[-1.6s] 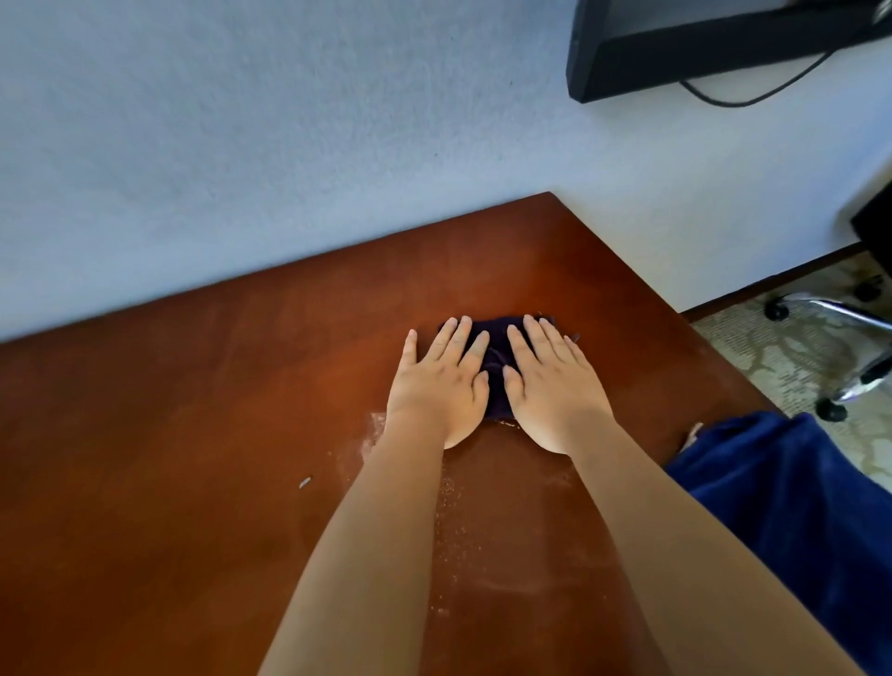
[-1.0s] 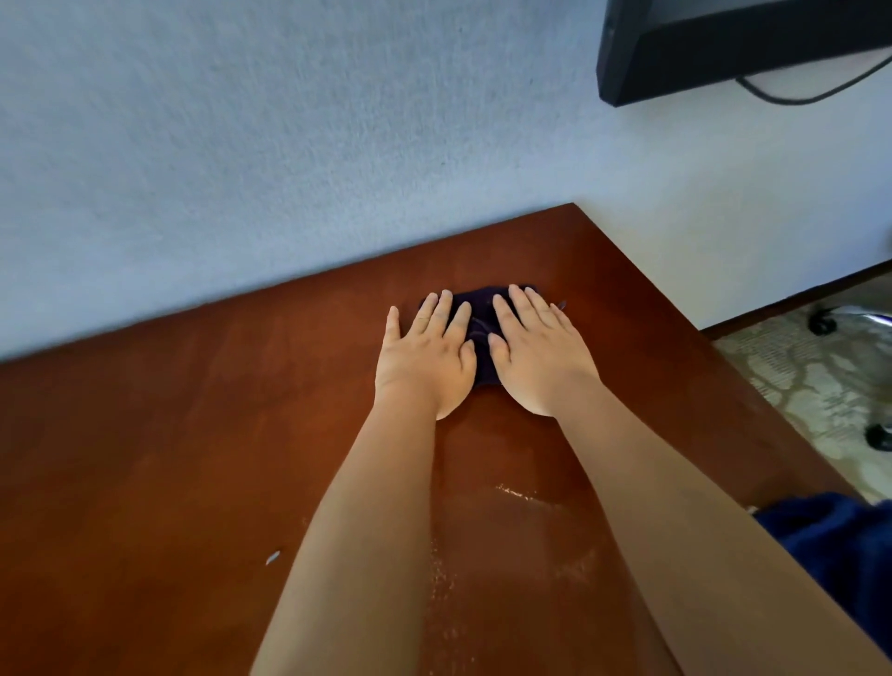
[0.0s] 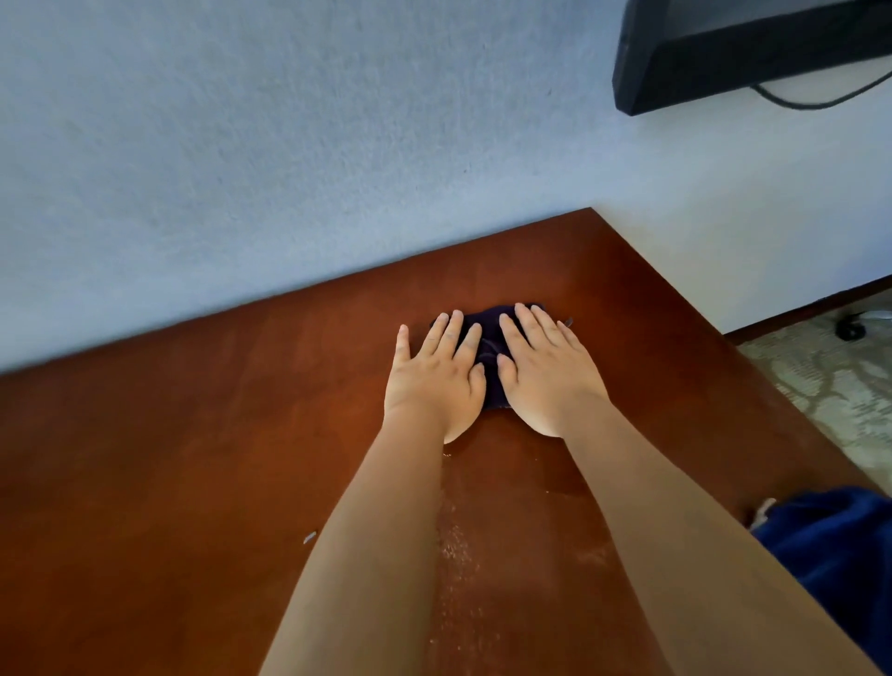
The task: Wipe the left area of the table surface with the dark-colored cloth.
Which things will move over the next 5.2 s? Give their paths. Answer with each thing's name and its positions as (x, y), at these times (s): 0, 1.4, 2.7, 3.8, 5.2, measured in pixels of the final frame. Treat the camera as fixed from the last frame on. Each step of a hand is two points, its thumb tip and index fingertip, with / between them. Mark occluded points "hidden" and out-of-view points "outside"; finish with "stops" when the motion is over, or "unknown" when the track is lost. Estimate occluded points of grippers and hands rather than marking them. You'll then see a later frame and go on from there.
dark purple folded cloth: (492, 357) (399, 389) (344, 428) (317, 516) (146, 526)
left hand: (480, 355)/(475, 315) (384, 390)/(378, 346) (327, 430)/(321, 382) (299, 525)/(284, 461) (118, 532)/(116, 473)
right hand: (498, 347)/(502, 306) (404, 379)/(407, 333) (346, 418)/(348, 367) (320, 506)/(322, 441) (139, 511)/(151, 450)

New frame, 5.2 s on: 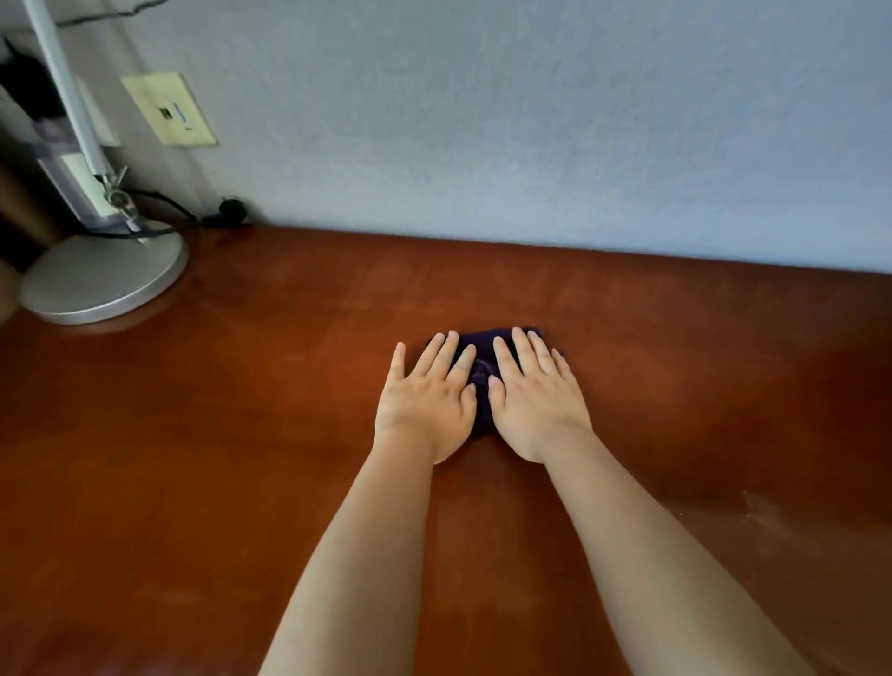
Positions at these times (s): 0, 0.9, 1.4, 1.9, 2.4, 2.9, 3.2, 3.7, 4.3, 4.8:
dark purple folded cloth: (482, 382) (417, 435) (458, 376) (491, 407) (564, 503) (566, 412) (542, 451) (440, 459) (371, 553) (369, 503)
left hand: (473, 375)/(469, 334) (402, 432)/(391, 383) (444, 371)/(429, 330) (477, 407)/(456, 362) (552, 505)/(528, 441) (557, 410)/(539, 362) (533, 452)/(513, 397) (426, 456)/(416, 402) (351, 564)/(333, 494) (353, 510)/(335, 449)
right hand: (492, 368)/(497, 328) (426, 425)/(426, 376) (467, 364)/(459, 325) (501, 392)/(489, 348) (578, 490)/(563, 430) (579, 397)/(565, 352) (554, 437)/(546, 386) (450, 446)/(449, 392) (381, 539)/(376, 469) (375, 489)/(364, 431)

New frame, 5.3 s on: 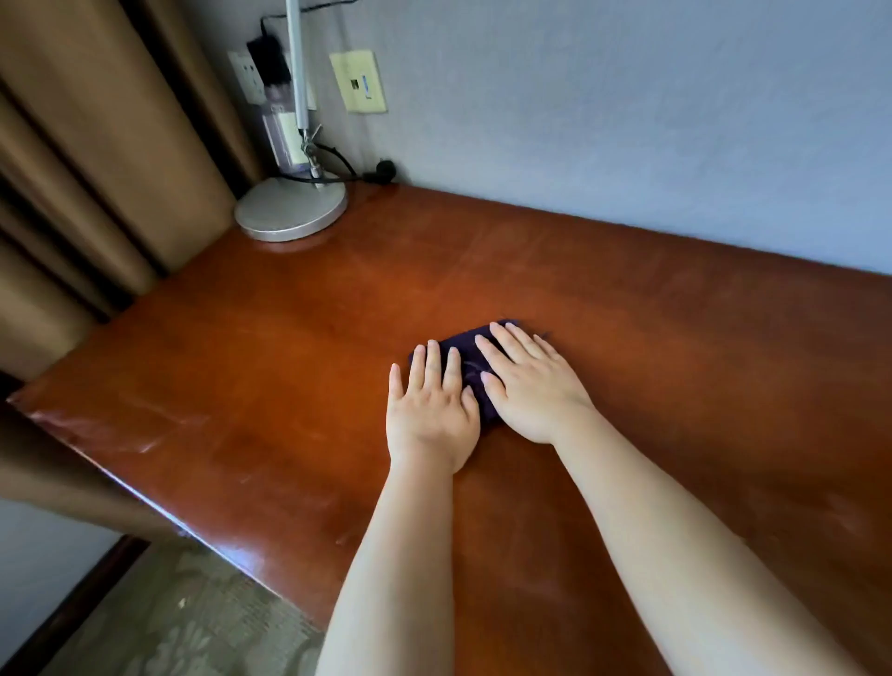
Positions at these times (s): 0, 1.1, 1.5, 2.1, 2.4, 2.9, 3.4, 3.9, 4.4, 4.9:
dark purple folded cloth: (478, 378) (642, 352) (679, 400) (731, 426) (756, 366) (792, 443) (804, 515) (858, 386) outside outside
left hand: (466, 377)/(449, 337) (634, 346)/(618, 305) (673, 394)/(657, 347) (724, 424)/(711, 371) (749, 361)/(739, 318) (780, 434)/(768, 383) (795, 506)/(795, 443) (854, 376)/(847, 334) (882, 404)/(872, 358) outside
right hand: (484, 364)/(479, 326) (657, 341)/(652, 303) (701, 389)/(699, 344) (748, 415)/(746, 367) (776, 355)/(774, 316) (820, 433)/(819, 386) (833, 510)/(839, 451) (885, 376)/(883, 338) outside outside

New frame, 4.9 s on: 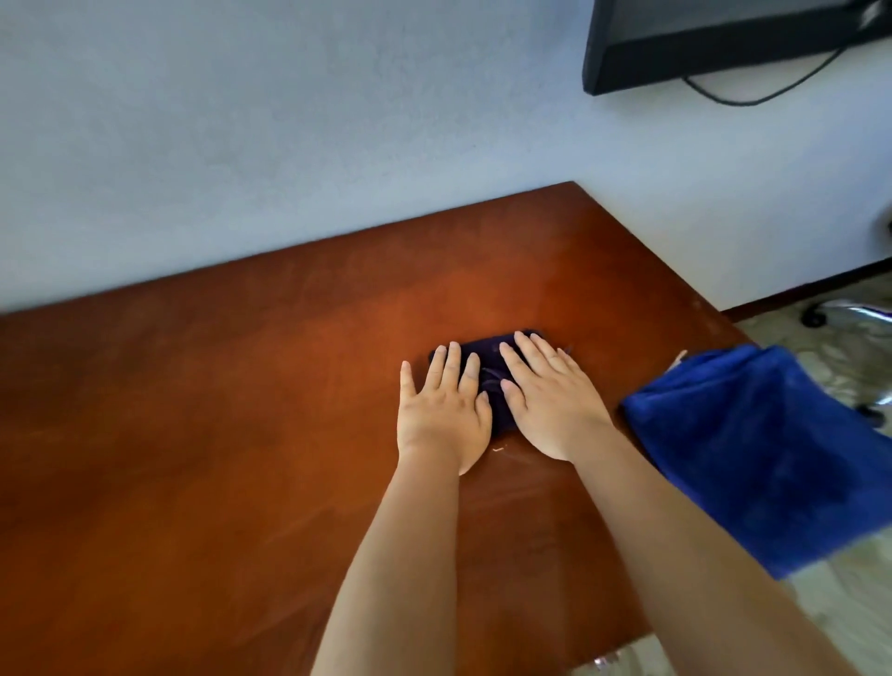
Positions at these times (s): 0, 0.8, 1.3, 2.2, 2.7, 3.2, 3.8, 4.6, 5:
dark purple folded cloth: (495, 386) (539, 291) (545, 384) (615, 298) (638, 314) (595, 294) (541, 333) (442, 436) (406, 350)
left hand: (484, 385)/(472, 344) (530, 287)/(522, 260) (533, 382)/(527, 341) (610, 292)/(603, 262) (632, 307)/(626, 276) (587, 289)/(585, 262) (528, 329)/(526, 298) (430, 435)/(434, 386) (395, 349)/(394, 315)
right hand: (504, 372)/(503, 334) (548, 282)/(546, 256) (554, 372)/(561, 332) (625, 289)/(628, 260) (650, 308)/(660, 278) (605, 283)/(611, 255) (551, 324)/(559, 292) (450, 427)/(462, 378) (411, 339)/(416, 305)

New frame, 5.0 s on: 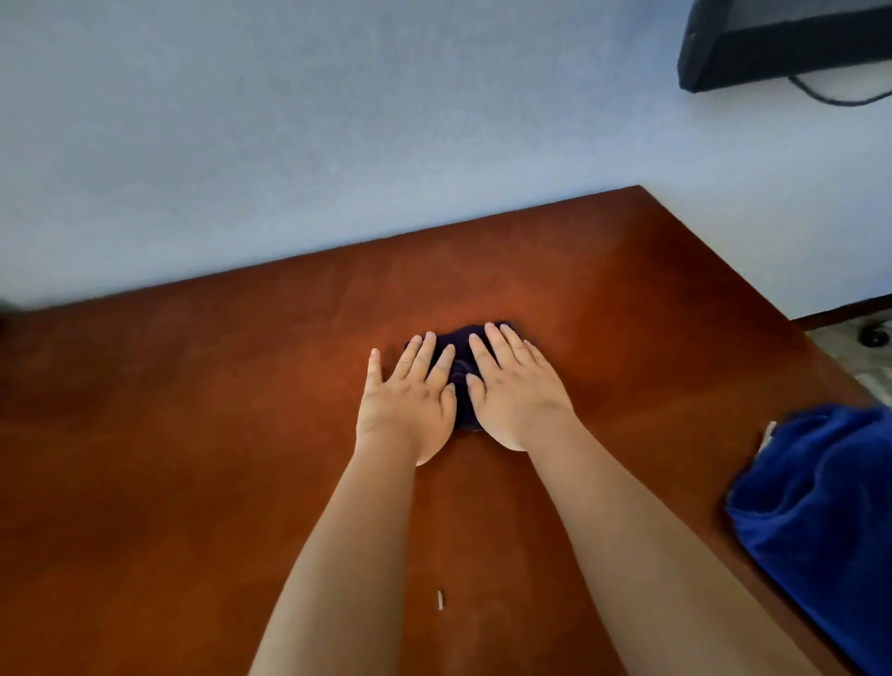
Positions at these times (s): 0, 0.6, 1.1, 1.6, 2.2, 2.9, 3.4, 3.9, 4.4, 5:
dark purple folded cloth: (461, 378) (437, 468) (453, 595) (565, 567) (622, 650) outside (600, 654) (641, 617) (699, 582) (673, 632)
left hand: (450, 378)/(447, 337) (423, 476)/(413, 420) (442, 627)/(419, 545) (553, 585)/(531, 507) (609, 671)/(595, 572) outside/(554, 646) outside/(535, 659) (554, 585)/(582, 544) (602, 557)/(628, 512) (591, 637)/(622, 607)
right hand: (468, 367)/(472, 326) (447, 460)/(449, 403) (464, 583)/(451, 504) (582, 556)/(572, 482) (647, 646)/(653, 557) outside/(604, 638) (631, 673)/(613, 636) (708, 615)/(681, 588) (773, 612)/(755, 597) (665, 619)/(666, 537)

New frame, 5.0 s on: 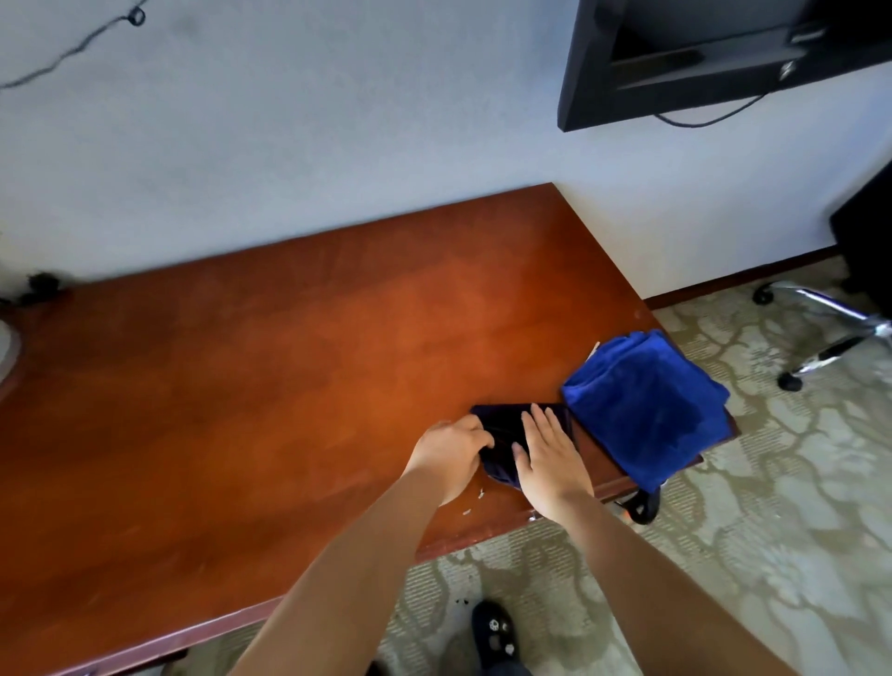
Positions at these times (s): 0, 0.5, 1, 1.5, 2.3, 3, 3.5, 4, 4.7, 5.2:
dark purple folded cloth: (519, 442) (520, 443) (414, 480) (371, 487) (356, 464) (314, 504) (203, 541) (94, 581) outside outside
left hand: (474, 442)/(494, 433) (486, 448)/(501, 445) (376, 497)/(394, 486) (330, 480)/(346, 451) (344, 467)/(334, 423) (295, 504)/(284, 483) (178, 543)/(173, 524) (66, 589)/(65, 561) outside outside
right hand: (516, 437)/(525, 403) (514, 436)/(525, 401) (410, 478)/(426, 435) (380, 465)/(386, 431) (362, 458)/(365, 434) (314, 500)/(316, 466) (197, 536)/(208, 497) (85, 577)/(101, 534) outside outside

